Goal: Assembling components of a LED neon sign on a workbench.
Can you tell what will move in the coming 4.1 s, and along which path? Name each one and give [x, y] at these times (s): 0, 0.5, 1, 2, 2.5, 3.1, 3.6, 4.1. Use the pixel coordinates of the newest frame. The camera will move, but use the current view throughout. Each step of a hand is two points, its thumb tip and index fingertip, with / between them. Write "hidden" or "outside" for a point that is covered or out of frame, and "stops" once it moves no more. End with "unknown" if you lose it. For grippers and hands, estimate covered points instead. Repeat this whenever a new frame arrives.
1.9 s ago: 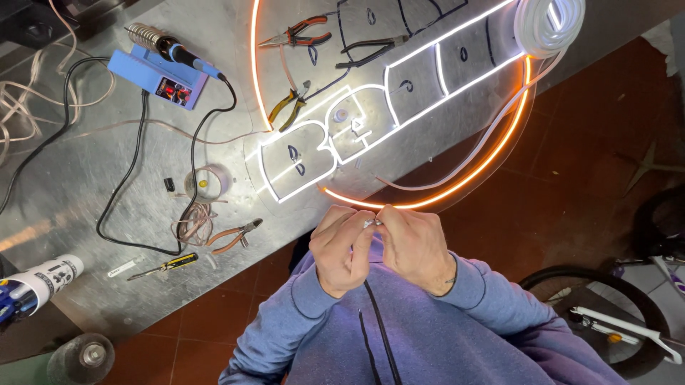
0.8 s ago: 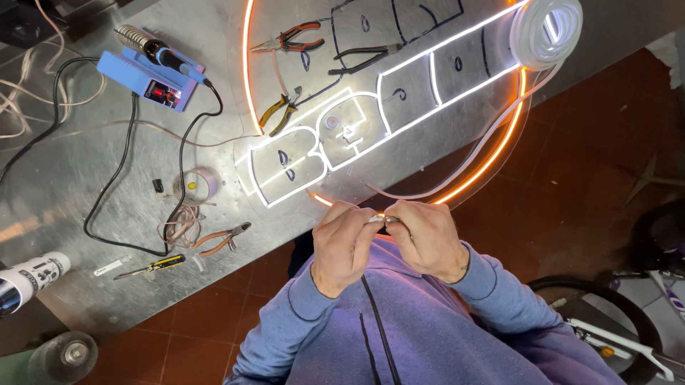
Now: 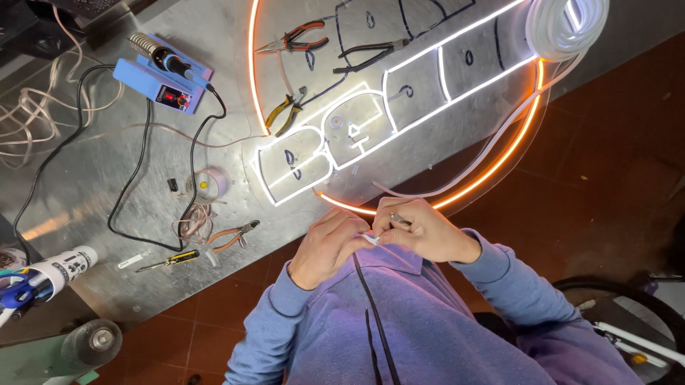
small white LED neon piece: [370, 238] [375, 255] [350, 235] [348, 241] [350, 249] [353, 258] [356, 262] [358, 262]
silver craft knife: [399, 220] [380, 222] [371, 236] [361, 241] [363, 247] [365, 256] stops
left hand: [374, 242]/[369, 232] [376, 252]/[382, 243] [354, 235]/[355, 227] [356, 242]/[355, 235] [357, 247]/[357, 242] [359, 259]/[359, 251] [365, 264]/[362, 257] [365, 264]/[365, 254]
right hand: [374, 237]/[383, 242] [367, 255]/[365, 254] [380, 236]/[367, 243] [371, 239]/[360, 242] [374, 245]/[359, 243] [367, 255]/[356, 252] [366, 260]/[361, 259] [366, 262]/[361, 261]

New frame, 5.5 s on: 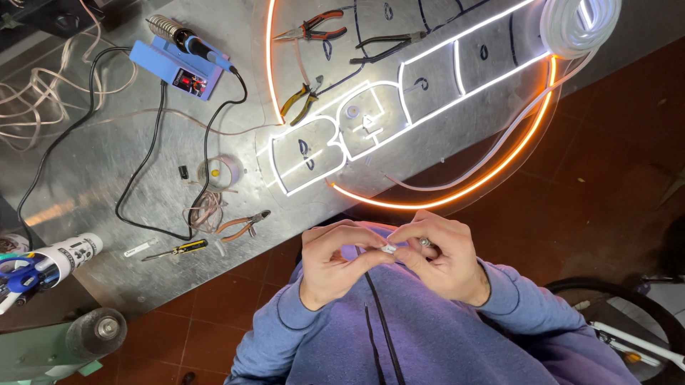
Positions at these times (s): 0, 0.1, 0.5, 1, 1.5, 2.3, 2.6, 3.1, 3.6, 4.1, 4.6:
small white LED neon piece: [389, 248] [388, 247] [390, 252] [378, 241] [380, 242] [384, 244] [383, 241] [350, 242] [285, 252] [243, 258] [271, 248]
silver craft knife: [426, 243] [425, 239] [414, 218] [393, 243] [392, 242] [391, 243] [378, 243] [360, 243] [292, 244] [269, 232] [299, 238]
left hand: [394, 254]/[383, 243] [393, 253]/[383, 247] [391, 249]/[392, 246] [384, 242]/[377, 236] [387, 247]/[377, 240] [391, 250]/[381, 243] [390, 248]/[381, 242] [355, 247]/[349, 242] [281, 261]/[280, 264] [248, 258]/[240, 257] [274, 250]/[270, 243]
right hand: [394, 248]/[390, 241] [394, 243]/[389, 243] [393, 238]/[392, 248] [407, 239]/[381, 247] [398, 239]/[385, 248] [393, 242]/[379, 243] [392, 239]/[387, 241] [362, 236]/[365, 251] [285, 258]/[285, 257] [258, 244]/[261, 241] [280, 251]/[279, 246]

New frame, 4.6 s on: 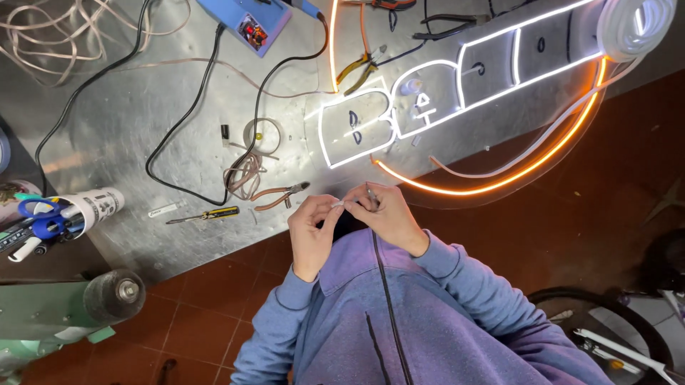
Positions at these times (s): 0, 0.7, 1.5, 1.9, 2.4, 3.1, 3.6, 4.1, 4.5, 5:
small white LED neon piece: [338, 204] [436, 200] [414, 201] [370, 201] [367, 199] [367, 201] [366, 201] [363, 198] [366, 201] [394, 228]
silver craft knife: [370, 196] [465, 200] [425, 203] [374, 205] [370, 203] hidden hidden hidden [383, 200] [414, 209]
left hand: [340, 206]/[337, 199] [439, 207]/[437, 202] [413, 206]/[411, 201] [369, 200]/[364, 202] [367, 199]/[364, 196] [365, 200]/[362, 197] [364, 200]/[362, 197] [363, 199]/[360, 195] [363, 202]/[363, 201] [393, 226]/[394, 224]
right hand: [348, 207]/[347, 202] [473, 197]/[462, 204] [432, 202]/[431, 216] [380, 205]/[377, 220] [373, 203]/[371, 219] [367, 205]/[366, 219] [368, 202]/[369, 222] [369, 201]/[367, 216] [366, 204]/[373, 203] [393, 223]/[396, 228]

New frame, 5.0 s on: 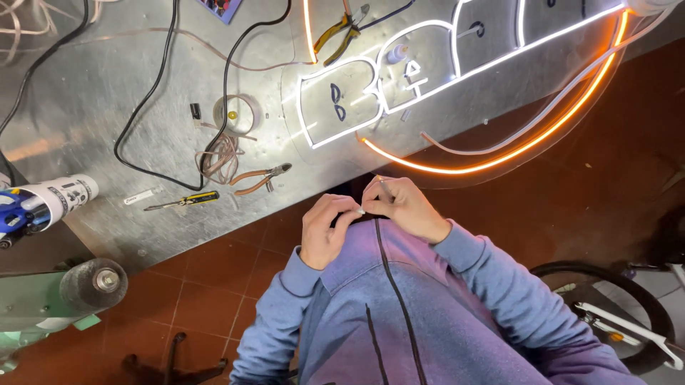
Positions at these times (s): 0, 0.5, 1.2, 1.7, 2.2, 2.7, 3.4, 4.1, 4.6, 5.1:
small white LED neon piece: [362, 211] [414, 232] [417, 227] [390, 231] [360, 236] [332, 242] [238, 228] [259, 231] [281, 227] [311, 233]
silver craft knife: [384, 188] [406, 196] [450, 197] [431, 206] [408, 222] [376, 216] [231, 179] [270, 231] [289, 230] [321, 234]
left hand: [359, 208]/[360, 207] [411, 228]/[420, 220] [422, 225]/[424, 217] [394, 234]/[392, 227] [359, 236]/[360, 234] [332, 241]/[332, 238] [238, 227]/[237, 225] [262, 231]/[261, 228] [286, 228]/[282, 223] [318, 233]/[313, 229]
right hand: [362, 205]/[365, 210] [398, 223]/[401, 224] [413, 216]/[416, 227] [394, 233]/[397, 225] [362, 239]/[369, 231] [339, 243]/[341, 237] [230, 194]/[243, 193] [276, 224]/[277, 238] [293, 222]/[304, 237] [319, 229]/[329, 242]

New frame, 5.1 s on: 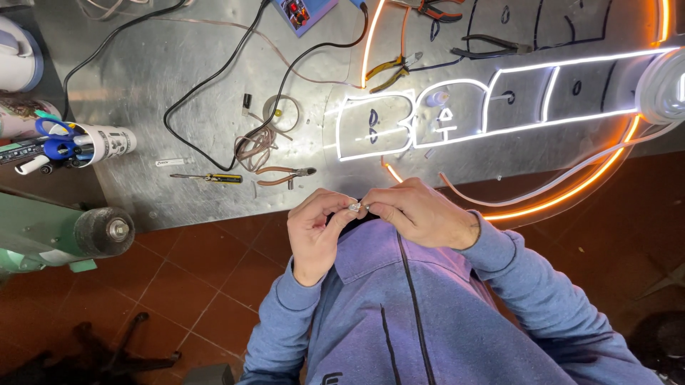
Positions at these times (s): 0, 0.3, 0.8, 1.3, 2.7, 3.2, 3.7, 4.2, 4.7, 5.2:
small white LED neon piece: [354, 206] [371, 217] [381, 221] [365, 222] hidden hidden hidden [201, 206] [255, 211] [299, 193]
silver craft knife: [366, 206] [375, 215] hidden hidden [336, 194] [319, 202] [317, 217] [379, 201] [285, 142] [311, 159]
left hand: [360, 208]/[356, 204] [375, 218]/[371, 212] [384, 222]/[379, 219] [366, 226]/[364, 222] [302, 208]/[302, 213] [294, 211]/[293, 205] [298, 225]/[300, 231] [200, 203]/[197, 194] [251, 205]/[253, 200] [295, 193]/[299, 182]
right hand: [368, 200]/[368, 216] [385, 211]/[379, 221] [389, 215]/[385, 223] [374, 216]/[376, 229] [312, 205]/[319, 210] [297, 202]/[310, 217] [298, 219]/[310, 230] [348, 200]/[364, 221] [285, 161]/[281, 146] [319, 181]/[312, 178]

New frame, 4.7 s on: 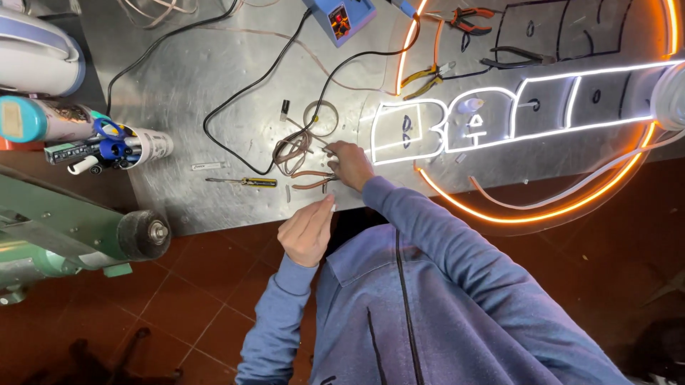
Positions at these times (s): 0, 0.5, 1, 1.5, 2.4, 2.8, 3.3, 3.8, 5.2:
small white LED neon piece: [333, 205] [365, 191] [405, 170] [433, 166] [417, 146] [412, 147] [412, 149] [415, 148] [421, 142]
silver craft knife: [324, 148] [349, 165] stops
small glue bottle: [471, 105] [471, 105] [471, 105] [471, 105] [491, 110] [463, 131] [446, 143] [447, 144] [491, 122]
left hand: [328, 200]/[333, 195] [360, 192]/[366, 181] [400, 177]/[401, 161] [433, 173]/[430, 163] [418, 151]/[418, 142] [414, 153]/[411, 147] [413, 154]/[409, 149] [415, 155]/[411, 149] [429, 150]/[420, 142]
right hand: [331, 165]/[327, 151] [375, 182]/[367, 180] [408, 179]/[413, 170] [435, 177]/[441, 165] [480, 116]/[493, 99] [461, 136]/[457, 119] [446, 148]/[445, 139] [447, 148]/[446, 141] [475, 129]/[497, 103]

